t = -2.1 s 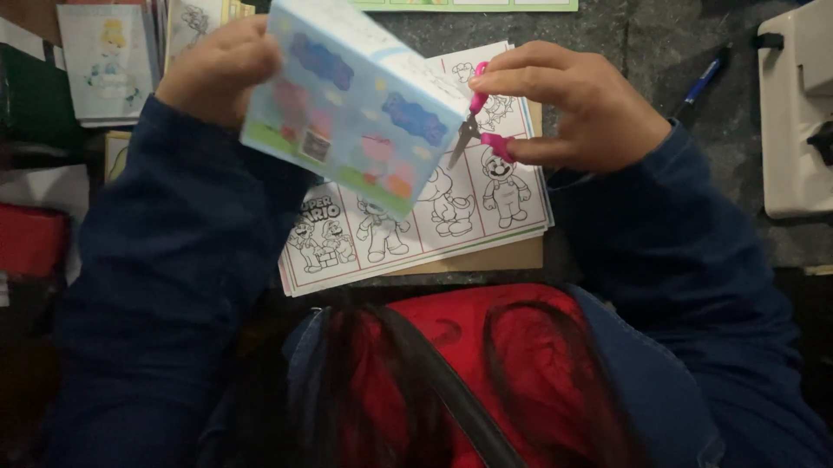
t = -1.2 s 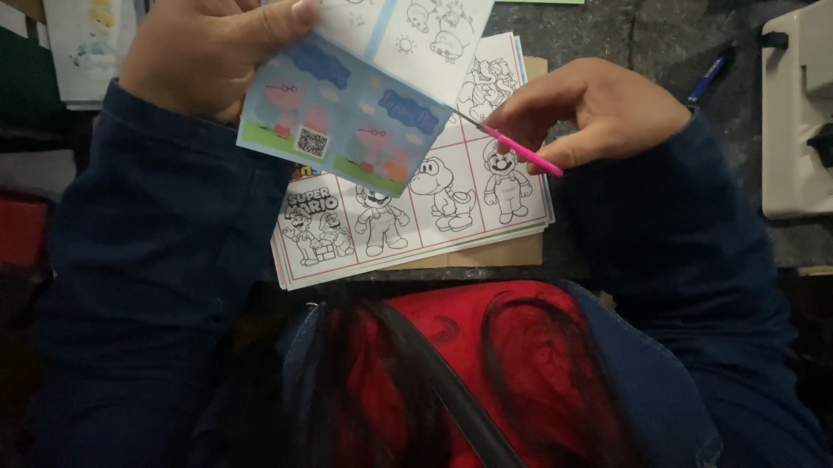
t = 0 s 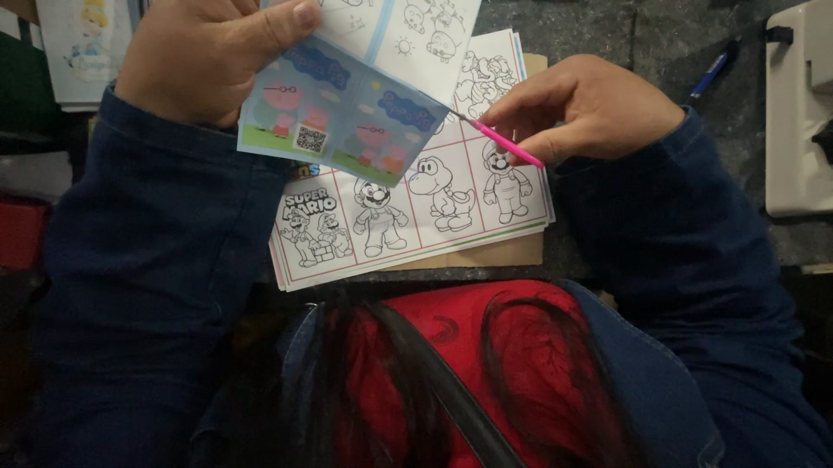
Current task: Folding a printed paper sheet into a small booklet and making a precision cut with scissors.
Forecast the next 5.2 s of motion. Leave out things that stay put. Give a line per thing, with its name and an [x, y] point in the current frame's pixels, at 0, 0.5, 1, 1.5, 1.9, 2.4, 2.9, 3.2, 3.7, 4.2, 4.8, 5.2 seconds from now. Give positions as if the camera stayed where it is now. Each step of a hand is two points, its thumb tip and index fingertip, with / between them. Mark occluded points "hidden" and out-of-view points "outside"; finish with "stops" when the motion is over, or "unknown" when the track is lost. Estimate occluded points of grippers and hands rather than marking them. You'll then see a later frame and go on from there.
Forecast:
pink-handled scissors: [483, 129] [479, 126] [482, 127] [476, 124] [476, 124] [477, 123] [474, 124] [473, 123] [474, 126] [508, 115] [493, 82] [493, 82]
blue Peppa Pig printed sheet: [367, 68] [366, 68] [367, 69] [379, 73] [381, 76] [383, 76] [394, 81] [394, 81] [399, 85] [383, 64] [402, 66] [408, 114]
left hand: [305, 20]/[309, 38] [304, 22]/[301, 49] [309, 23]/[304, 53] [317, 34]/[315, 68] [325, 29]/[310, 72] [320, 35]/[311, 71] [338, 39]/[300, 90] [334, 41]/[320, 80] [345, 44]/[342, 71] [323, 27]/[313, 64] [339, 47]/[319, 79] [375, 87]/[380, 39]
right hand: [517, 162]/[483, 125] [514, 155]/[486, 123] [516, 151]/[489, 122] [512, 157]/[480, 122] [510, 151]/[482, 118] [508, 149]/[483, 119] [504, 153]/[476, 119] [502, 150]/[479, 120] [501, 149]/[478, 117] [537, 131]/[517, 101] [522, 79]/[530, 34] [498, 86]/[528, 12]

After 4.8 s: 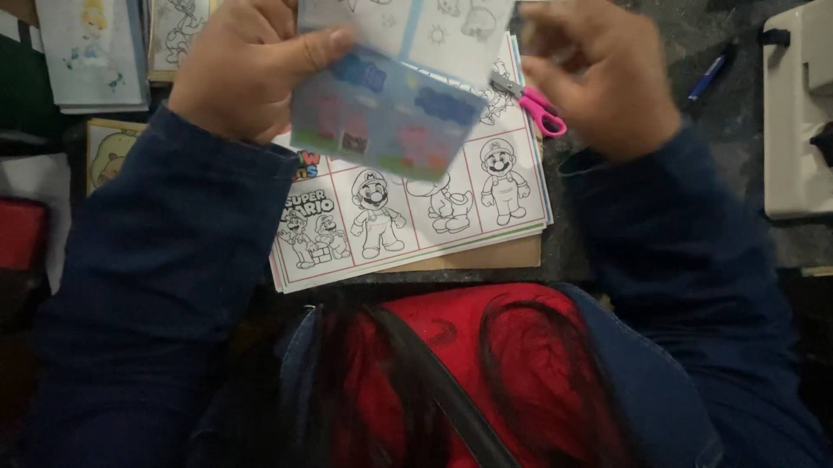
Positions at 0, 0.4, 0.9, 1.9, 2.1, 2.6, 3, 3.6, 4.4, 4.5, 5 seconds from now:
blue Peppa Pig printed sheet: [401, 65] [407, 114] [403, 130] [404, 146] [403, 151] [418, 142] [400, 142] stops
left hand: [338, 45]/[318, 78] [374, 85]/[379, 38] [355, 104]/[325, 62] [382, 180]/[363, 181] [380, 158]/[363, 154] [415, 181]/[412, 157] [398, 196]/[424, 148] [408, 198]/[424, 150] stops
right hand: [520, 79]/[529, 34] [496, 85]/[527, 12] [487, 150]/[477, 135] [476, 154]/[467, 138] [463, 140]/[468, 126] [447, 120]/[465, 110] [468, 111]/[484, 73] [463, 112]/[482, 78] [460, 116]/[493, 87] [460, 116]/[496, 90] [475, 119]/[505, 98]

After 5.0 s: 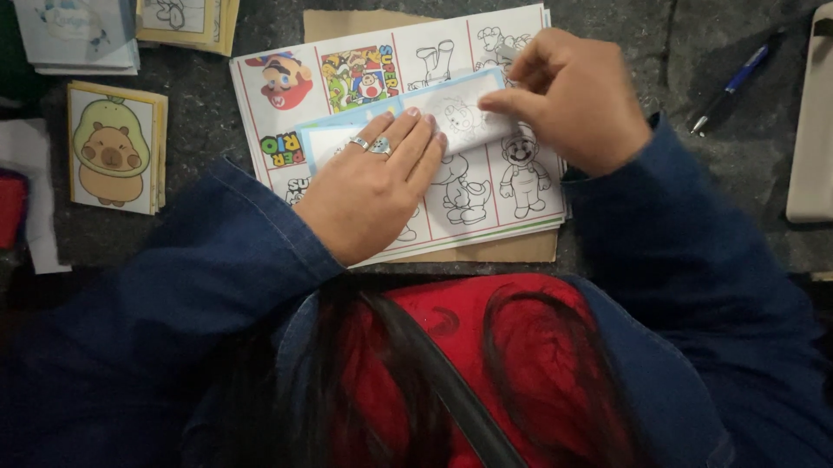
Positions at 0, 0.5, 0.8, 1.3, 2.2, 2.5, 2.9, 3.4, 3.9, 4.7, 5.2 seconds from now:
left hand: [417, 183]/[434, 134] [416, 184]/[434, 134] [417, 185]/[433, 137] [417, 189]/[434, 136] [432, 195]/[441, 148] [431, 195]/[429, 153] [408, 163]/[397, 135] [416, 173]/[402, 152] [414, 172]/[401, 147] [408, 184]/[406, 147] [425, 232]/[410, 149]
right hand: [488, 103]/[521, 82] [501, 113]/[515, 123] [497, 113]/[511, 120] [481, 142]/[483, 120] [500, 147]/[502, 136] [468, 175]/[452, 164] [460, 177]/[434, 168] [460, 181]/[435, 166] [461, 184]/[437, 167] [437, 210]/[402, 127] [438, 205]/[410, 125]

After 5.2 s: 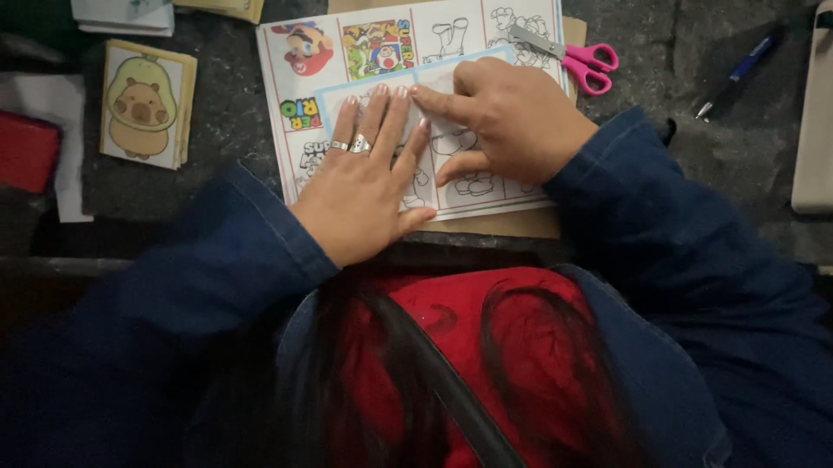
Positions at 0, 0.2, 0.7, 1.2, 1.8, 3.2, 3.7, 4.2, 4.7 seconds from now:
left hand: [432, 211]/[419, 122] [434, 229]/[410, 129] [362, 234]/[322, 156] [383, 156]/[361, 80] [368, 135]/[375, 95] [380, 169]/[373, 136] [389, 172]/[364, 137] [380, 171]/[375, 127] [383, 160]/[387, 139]
right hand: [446, 183]/[420, 96] [445, 180]/[421, 96] [442, 179]/[419, 100] [468, 130]/[470, 52] [480, 121]/[482, 92] [474, 127]/[471, 119] [479, 148]/[486, 141] [475, 130]/[473, 122] [476, 137]/[467, 123]

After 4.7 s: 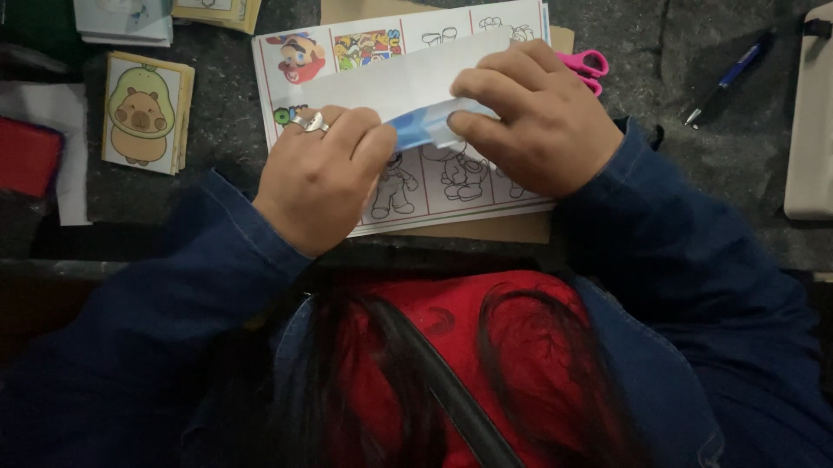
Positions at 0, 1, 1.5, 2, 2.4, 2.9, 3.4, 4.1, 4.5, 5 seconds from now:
blue Peppa Pig printed sheet: [414, 104] [422, 82] [436, 92] [417, 129] [413, 139] [412, 142] [415, 135] [436, 87] [462, 92] [467, 104]
left hand: [379, 160]/[382, 139] [367, 129]/[385, 95] [347, 75]/[347, 51] [355, 100]/[349, 81] [354, 119]/[330, 95] [354, 133]/[332, 98] [376, 139]/[389, 29] [382, 112]/[374, 90] [441, 107]/[441, 88] [434, 111]/[439, 100]
right hand: [470, 136]/[461, 123] [508, 91]/[495, 78] [542, 77]/[547, 35] [476, 134]/[481, 54] [462, 154]/[466, 73] [455, 146]/[448, 60] [458, 143]/[461, 112] [495, 82]/[500, 83] [478, 105]/[490, 97] [482, 115]/[490, 111]

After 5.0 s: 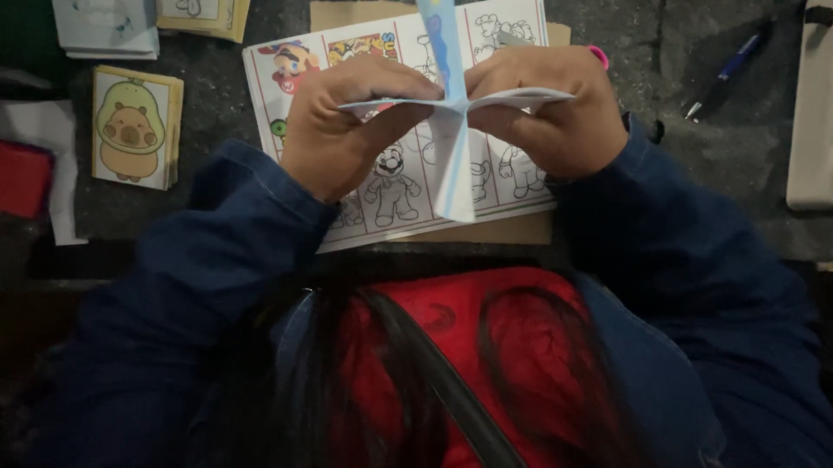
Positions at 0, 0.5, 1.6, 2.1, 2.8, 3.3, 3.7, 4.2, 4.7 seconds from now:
blue Peppa Pig printed sheet: [457, 107] [457, 119] [445, 96] [450, 79] [444, 109] [461, 108] [465, 111] [466, 111] [462, 98]
left hand: [424, 115]/[429, 103] [428, 127]/[434, 115] [434, 132]/[449, 94] [435, 117]/[434, 96] [426, 128]/[410, 103] [425, 124]/[437, 104] [423, 115]/[424, 100] [417, 122]/[422, 109] [397, 103]/[404, 90]
right hand: [473, 117]/[481, 112] [466, 136]/[472, 115] [492, 125]/[459, 81] [501, 101]/[482, 74] [485, 118]/[480, 104] [487, 121]/[484, 101] [498, 117]/[497, 96] [506, 111]/[502, 99] [548, 79]/[551, 70]

